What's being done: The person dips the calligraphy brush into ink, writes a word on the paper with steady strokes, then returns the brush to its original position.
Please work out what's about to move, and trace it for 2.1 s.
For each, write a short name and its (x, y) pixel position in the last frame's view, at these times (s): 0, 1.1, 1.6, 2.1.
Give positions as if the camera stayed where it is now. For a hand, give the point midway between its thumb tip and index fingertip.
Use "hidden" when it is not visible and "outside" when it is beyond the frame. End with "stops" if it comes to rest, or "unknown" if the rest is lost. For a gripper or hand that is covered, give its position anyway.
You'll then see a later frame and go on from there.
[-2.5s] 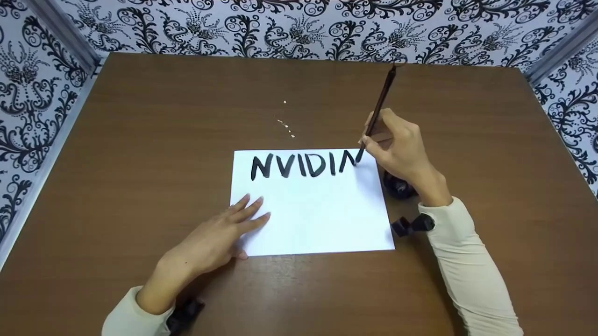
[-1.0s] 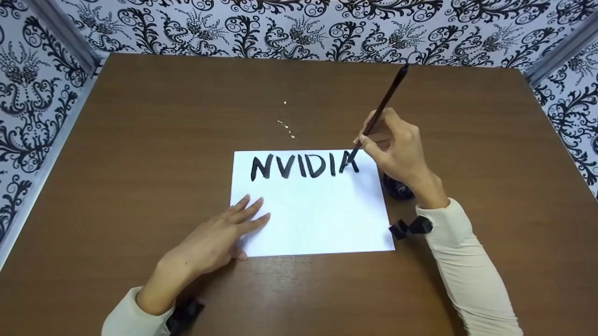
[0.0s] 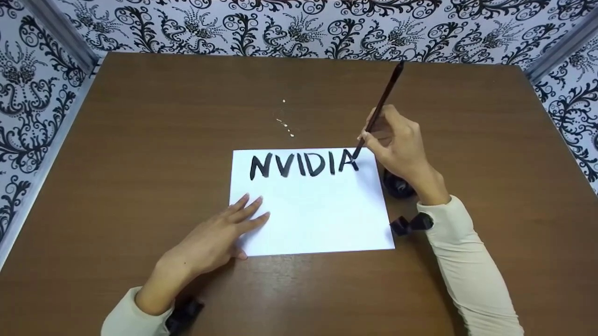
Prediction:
dark calligraphy brush: (377, 112) (396, 103) (456, 99) (429, 161)
right hand: (367, 128) (384, 120) (441, 115) (429, 154)

